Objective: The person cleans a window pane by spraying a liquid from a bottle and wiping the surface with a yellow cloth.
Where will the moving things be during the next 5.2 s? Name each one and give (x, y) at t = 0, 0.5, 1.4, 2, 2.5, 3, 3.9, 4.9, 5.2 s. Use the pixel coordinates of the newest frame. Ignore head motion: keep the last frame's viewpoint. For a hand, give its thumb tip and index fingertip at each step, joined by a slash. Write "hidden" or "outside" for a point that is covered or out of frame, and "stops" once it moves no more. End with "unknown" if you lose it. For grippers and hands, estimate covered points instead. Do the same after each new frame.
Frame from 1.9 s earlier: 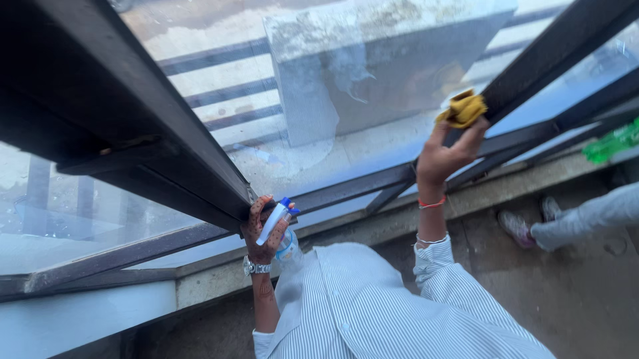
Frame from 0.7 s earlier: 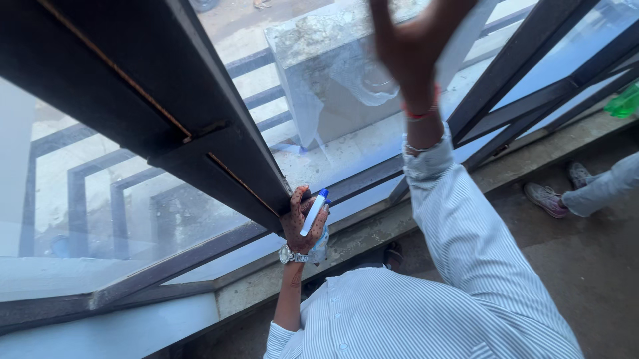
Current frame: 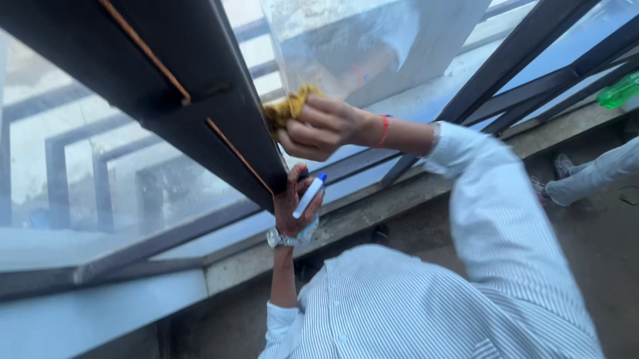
yellow cloth: (288, 108) (369, 57) outside (424, 125) (436, 110) outside (413, 114) (383, 123) (499, 38)
left hand: (320, 193)/(301, 165) (317, 192)/(298, 166) (308, 191)/(286, 170) (311, 191)/(289, 173) (314, 187)/(292, 170) (310, 192)/(289, 174) (309, 194)/(286, 176) (315, 194)/(295, 172) (315, 193)/(294, 172)

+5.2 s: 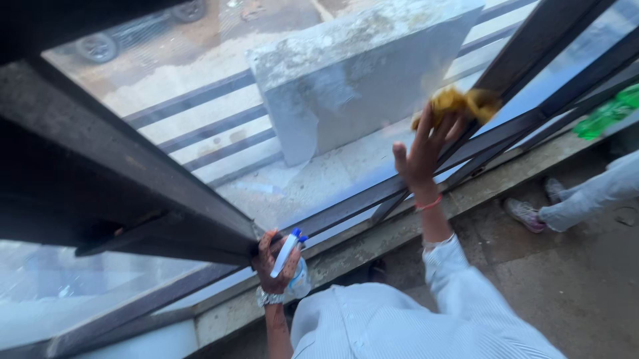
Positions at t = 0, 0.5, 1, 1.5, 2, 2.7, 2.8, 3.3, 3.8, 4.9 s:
yellow cloth: (457, 106) (362, 195) (383, 145) (408, 164) (348, 177) (385, 193) (399, 188) (376, 173) (383, 180) (319, 201)
right hand: (394, 150)/(424, 112) (342, 220)/(345, 198) (334, 185)/(355, 148) (373, 184)/(396, 155) (320, 211)/(332, 178) (380, 200)/(391, 184) (398, 204)/(407, 189) (359, 192)/(370, 176) (368, 184)/(374, 182) (306, 231)/(308, 211)

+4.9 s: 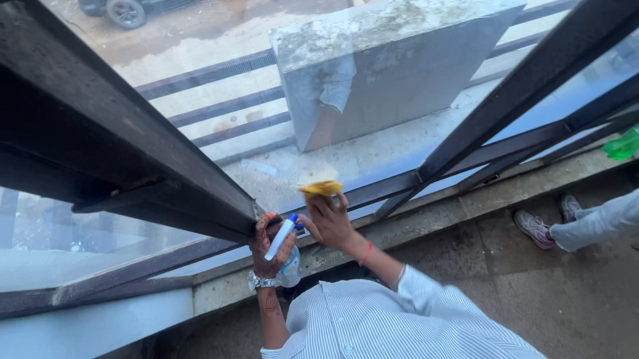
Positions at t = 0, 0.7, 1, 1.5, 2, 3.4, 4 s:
yellow cloth: (321, 189) (310, 183) (435, 89) (312, 181) (331, 184) (372, 178) (438, 59)
clear spray bottle with blue and white trigger: (286, 256) (285, 261) (285, 263) (290, 259) (289, 254) (298, 252) (297, 255)
right hand: (306, 218)/(309, 198) (305, 216)/(302, 191) (387, 141)/(412, 98) (307, 209)/(304, 185) (319, 218)/(323, 192) (347, 210)/(362, 178) (369, 114)/(413, 77)

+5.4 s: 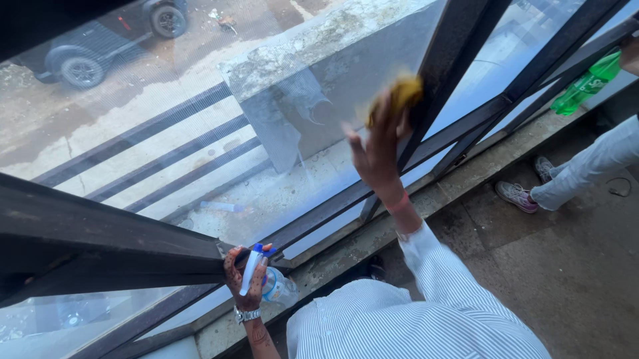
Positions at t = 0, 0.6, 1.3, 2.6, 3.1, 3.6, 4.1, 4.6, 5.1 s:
yellow cloth: (397, 99) (345, 192) (292, 209) (291, 240) (310, 217) (318, 252) (186, 285) (178, 245) (152, 192)
clear spray bottle with blue and white trigger: (270, 281) (274, 281) (277, 284) (302, 290) (323, 258) (355, 245) (365, 264) (373, 268) (373, 252)
left hand: (263, 264)/(240, 249) (264, 261)/(241, 248) (270, 261)/(236, 242) (325, 287)/(288, 249) (343, 273)/(313, 226) (318, 255)/(315, 241) (222, 298)/(198, 292) (206, 257)/(157, 269) (202, 204)/(168, 200)
right hand: (349, 131)/(386, 98) (324, 223)/(335, 189) (289, 230)/(286, 221) (300, 331)/(311, 267) (312, 274)/(326, 235) (340, 244)/(348, 219) (364, 260)/(375, 239) (374, 260)/(380, 243) (370, 243)/(378, 216)

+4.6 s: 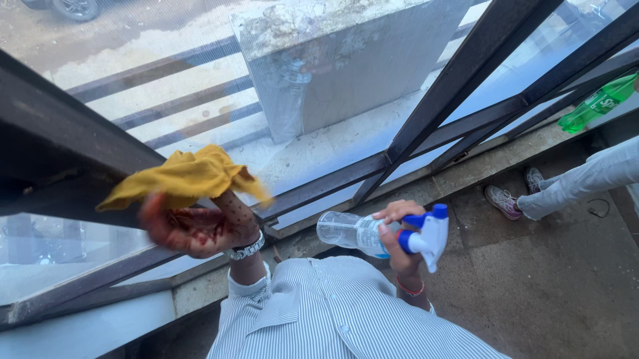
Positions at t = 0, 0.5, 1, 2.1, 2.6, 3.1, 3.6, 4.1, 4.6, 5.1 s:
yellow cloth: (188, 179) (163, 122) (140, 86) hidden (455, 38) (308, 160) (131, 138) outside outside outside
clear spray bottle with blue and white trigger: (377, 235) (379, 221) (375, 218) (387, 215) (395, 217) (399, 222) (378, 193) (390, 163) (371, 135) (368, 141)
left hand: (217, 196)/(163, 201) (213, 145)/(178, 134) (254, 79)/(172, 88) unknown
right hand: (379, 228)/(389, 211) (376, 212)/(389, 185) (367, 206)/(377, 180) (376, 208)/(383, 177) (383, 211)/(390, 181) (388, 212)/(399, 185) (363, 192)/(367, 163) (376, 158)/(384, 129) (359, 126)/(375, 97) (361, 133)/(375, 103)

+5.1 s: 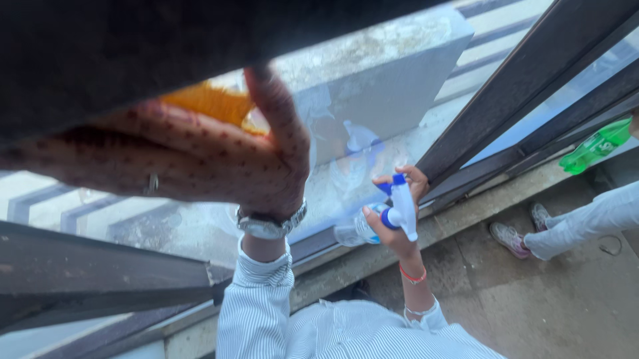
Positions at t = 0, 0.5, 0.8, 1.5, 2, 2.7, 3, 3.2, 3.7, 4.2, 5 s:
yellow cloth: (208, 103) (362, 107) (400, 83) (451, 114) (407, 145) (408, 165) (389, 160) (367, 173) (358, 176) (368, 160) (437, 125)
clear spray bottle with blue and white trigger: (374, 221) (344, 235) (341, 237) (355, 248) (373, 229) (369, 232) (351, 241) (340, 251) (338, 245) (342, 240) (293, 289)
left hand: (267, 93)/(252, 76) (449, 91)/(473, 54) (467, 104)/(502, 77) (435, 140)/(472, 133) (409, 188)/(429, 164) (382, 204)/(389, 181) (343, 216)/(337, 180) (336, 274)/(286, 237) (355, 264)/(311, 218) (362, 278)/(311, 218) (327, 336)/(277, 266)
right hand: (367, 211)/(380, 184) (341, 219)/(367, 192) (332, 225)/(353, 205) (355, 234)/(375, 205) (364, 229)/(386, 190) (353, 235)/(373, 186) (341, 243)/(361, 182) (327, 245)/(355, 181) (347, 272)/(381, 164) (406, 285)/(393, 143) (456, 86)/(490, 83)

